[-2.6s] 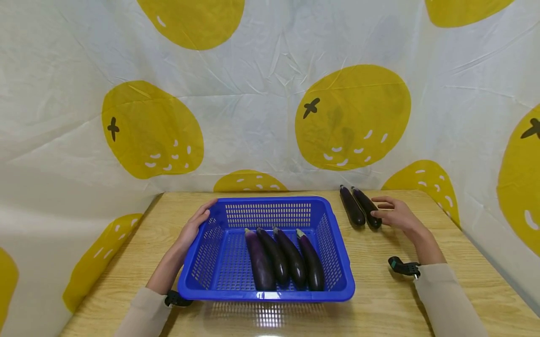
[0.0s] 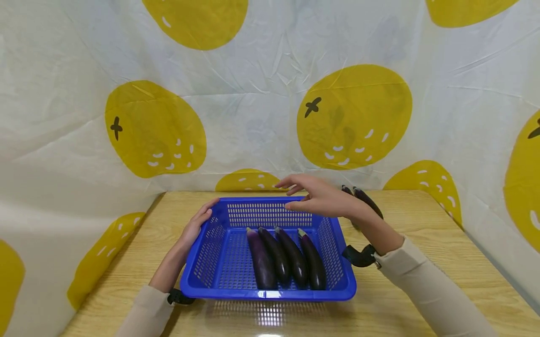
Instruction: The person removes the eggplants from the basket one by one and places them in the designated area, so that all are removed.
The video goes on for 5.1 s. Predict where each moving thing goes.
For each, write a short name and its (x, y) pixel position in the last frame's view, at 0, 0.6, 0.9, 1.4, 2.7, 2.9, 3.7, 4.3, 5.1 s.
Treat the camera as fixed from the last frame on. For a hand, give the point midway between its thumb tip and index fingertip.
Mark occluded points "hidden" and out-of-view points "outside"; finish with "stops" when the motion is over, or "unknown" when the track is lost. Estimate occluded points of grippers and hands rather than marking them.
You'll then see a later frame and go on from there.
large purple eggplant: (262, 260) (262, 260) (262, 260) (260, 261) (248, 256) (247, 254) (252, 238) (257, 230) (281, 214)
right hand: (286, 198) (262, 229) (258, 239) (251, 250) (242, 249) (240, 245) (244, 236) (251, 226) (279, 215)

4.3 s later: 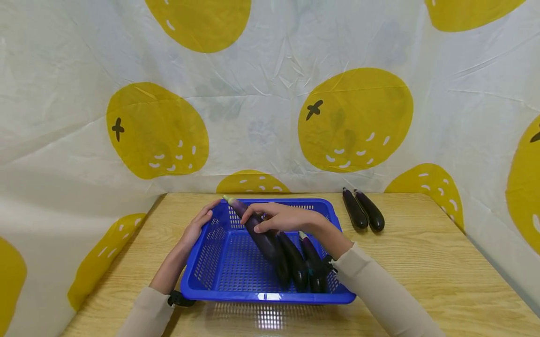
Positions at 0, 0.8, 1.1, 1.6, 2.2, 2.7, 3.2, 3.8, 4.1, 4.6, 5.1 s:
large purple eggplant: (257, 231) (282, 216) (296, 210) (323, 194) (349, 189) (358, 187) (369, 185) (388, 185) (391, 188) (398, 198) (399, 203)
right hand: (252, 227) (280, 216) (295, 211) (327, 195) (355, 194) (363, 191) (374, 192) (392, 190) (396, 192) (400, 202) (401, 210)

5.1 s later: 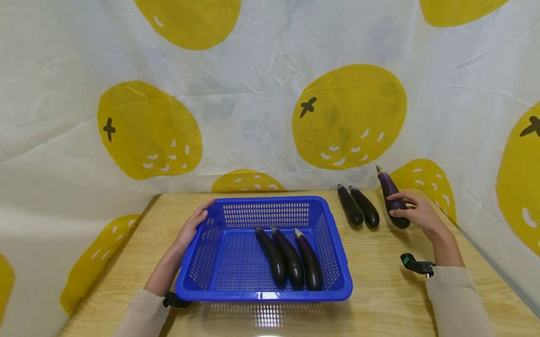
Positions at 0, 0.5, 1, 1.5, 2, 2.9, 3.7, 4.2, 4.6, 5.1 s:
large purple eggplant: (393, 199) (389, 204) (386, 209) stops
right hand: (395, 206) (394, 209) (394, 209) (393, 208) (392, 209) (390, 211) (391, 202) (388, 197) (384, 191) (370, 186)

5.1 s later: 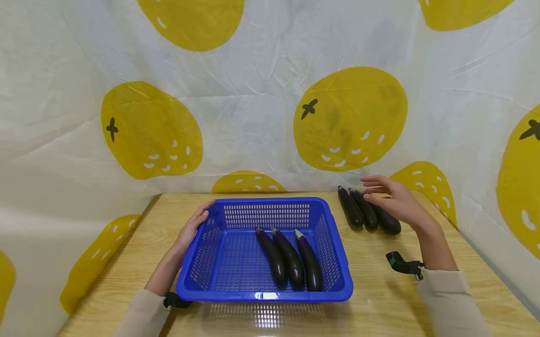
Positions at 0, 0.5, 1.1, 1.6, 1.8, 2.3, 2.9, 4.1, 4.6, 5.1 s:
slim dark eggplant: (273, 256) (273, 256) (273, 256) (273, 256) (273, 256) (273, 256) (271, 258) (267, 259) (265, 256) (262, 243)
right hand: (370, 188) (347, 190) (301, 195) (273, 218) (271, 227) (269, 240) (264, 249) (263, 259) (261, 257) (258, 243)

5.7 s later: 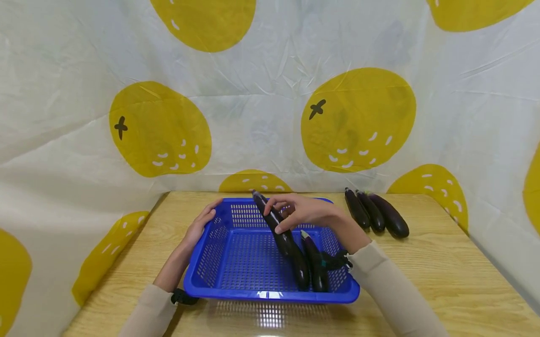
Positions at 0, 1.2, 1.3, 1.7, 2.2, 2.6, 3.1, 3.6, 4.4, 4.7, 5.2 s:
slim dark eggplant: (275, 224) (330, 205) (333, 203) (342, 201) (351, 199) (353, 199) (355, 195) (362, 189) (384, 171) (395, 171) (414, 178)
right hand: (274, 224) (335, 204) (338, 203) (348, 202) (356, 201) (359, 201) (362, 198) (369, 192) (396, 179) (408, 180) (428, 185)

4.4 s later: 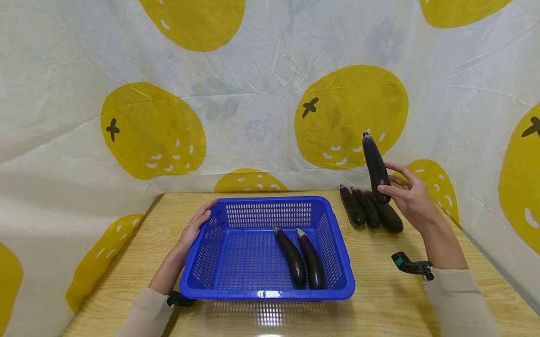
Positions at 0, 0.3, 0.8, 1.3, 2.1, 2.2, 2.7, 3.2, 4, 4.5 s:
slim dark eggplant: (376, 168) (388, 167) (406, 174) (413, 192) (403, 207) (402, 207) (399, 206) stops
right hand: (389, 175) (400, 176) (419, 181) (422, 192) (412, 208) (412, 209) (415, 210) (410, 212) stops

